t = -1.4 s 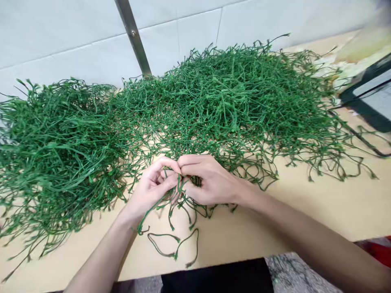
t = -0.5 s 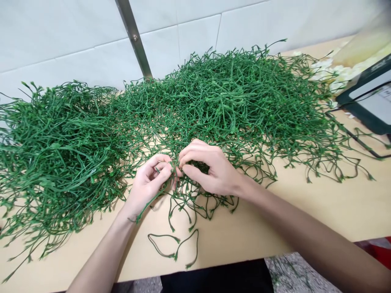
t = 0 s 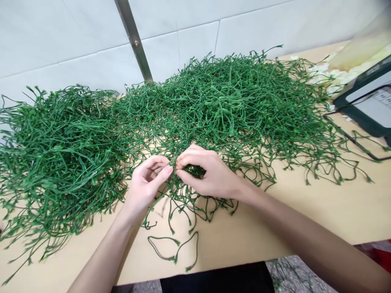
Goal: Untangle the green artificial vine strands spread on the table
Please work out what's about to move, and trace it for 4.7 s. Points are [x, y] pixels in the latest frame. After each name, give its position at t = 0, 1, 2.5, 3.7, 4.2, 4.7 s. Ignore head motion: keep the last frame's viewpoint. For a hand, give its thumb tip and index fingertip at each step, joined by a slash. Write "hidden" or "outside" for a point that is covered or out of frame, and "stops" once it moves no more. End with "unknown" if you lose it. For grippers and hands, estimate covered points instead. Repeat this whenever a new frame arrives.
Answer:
green artificial vine sprig: [167, 183] [171, 173] [162, 180] [192, 163] stops
left hand: [174, 168]/[170, 164] [177, 170]/[169, 165] [174, 169]/[169, 183] unknown
right hand: [179, 172]/[180, 177] [175, 173]/[176, 169] [176, 174]/[173, 167] [182, 162]/[177, 165] stops

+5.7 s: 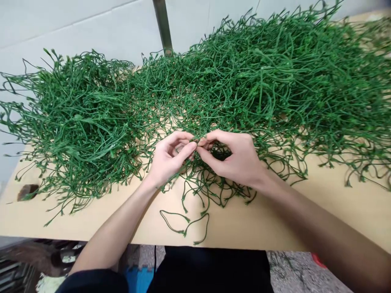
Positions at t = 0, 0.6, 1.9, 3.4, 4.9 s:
green artificial vine sprig: [195, 146] [195, 150] [198, 148] [202, 146] [219, 148]
left hand: [202, 144]/[194, 141] [199, 148]/[197, 144] [200, 149]/[194, 142] [204, 148]/[199, 162] unknown
right hand: [201, 149]/[198, 150] [204, 154]/[198, 155] [205, 151]/[201, 141] [203, 157]/[196, 142] [198, 150]/[198, 134]

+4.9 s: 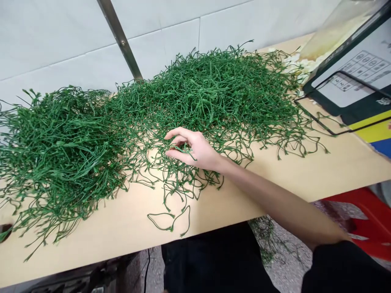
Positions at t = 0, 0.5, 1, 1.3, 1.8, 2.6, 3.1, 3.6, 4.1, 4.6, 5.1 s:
green artificial vine sprig: [183, 150] [183, 150] [181, 155] [180, 155] [166, 153] [164, 148] [159, 156] [156, 156] [162, 157] [172, 162] [184, 160]
right hand: [167, 155]/[166, 142] [167, 155]/[165, 143] [166, 159]/[174, 153] [167, 156]/[169, 154] [164, 154]/[173, 152] [170, 153]/[169, 149] [168, 157]/[168, 151] [166, 161]/[167, 157] [167, 160]/[166, 152] [170, 161]/[170, 156] [177, 163]/[169, 156]

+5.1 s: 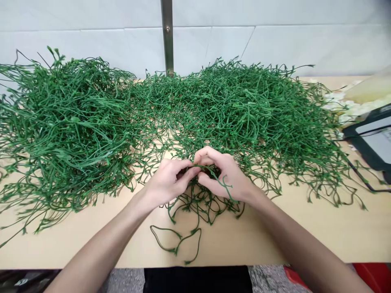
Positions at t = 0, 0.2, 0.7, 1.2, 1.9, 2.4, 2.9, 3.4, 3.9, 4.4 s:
green artificial vine sprig: [211, 174] [217, 182] [213, 185] [176, 158] [173, 156] [211, 168] hidden hidden hidden hidden
left hand: [198, 169]/[195, 179] [201, 173]/[195, 183] [198, 169]/[199, 178] [174, 143]/[185, 147] [185, 152]/[180, 141] [183, 154]/[170, 129] [183, 154]/[185, 149] [163, 140]/[165, 138] [170, 140]/[174, 136] [148, 135]/[147, 134]
right hand: [201, 175]/[196, 167] [203, 179]/[203, 172] [200, 176]/[204, 174] [206, 155]/[202, 154] [187, 174]/[189, 154] [235, 180]/[241, 184] unknown

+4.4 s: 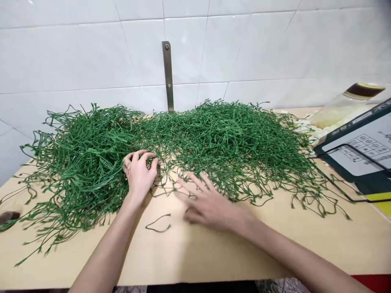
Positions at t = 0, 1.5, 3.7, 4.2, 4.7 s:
long green vine stem: hidden hidden hidden [110, 166] [120, 141]
left hand: [156, 158]/[156, 158] [175, 170]/[179, 169] unknown
right hand: [184, 220]/[173, 194] [204, 131]/[203, 122] [156, 181]/[143, 178] [144, 183]/[139, 178] [161, 146]/[154, 128]

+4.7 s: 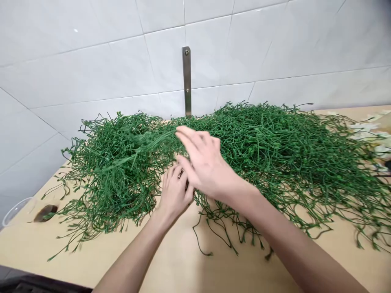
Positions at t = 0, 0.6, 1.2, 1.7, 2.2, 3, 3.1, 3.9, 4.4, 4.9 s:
long green vine stem: [139, 150] [175, 128] [121, 168] [135, 160] hidden hidden hidden hidden hidden hidden
tangled bunch of green vine strands: hidden hidden hidden [212, 143] [207, 133] [188, 201] [188, 203] [195, 203] stops
right hand: [180, 156]/[173, 136] [205, 140]/[185, 112] [205, 156]/[200, 144] [212, 139]/[206, 144] [226, 119]/[216, 119] [216, 182]/[206, 173] [206, 169]/[196, 152] [219, 171]/[212, 169] [226, 179]/[230, 181] [225, 169]/[224, 172]

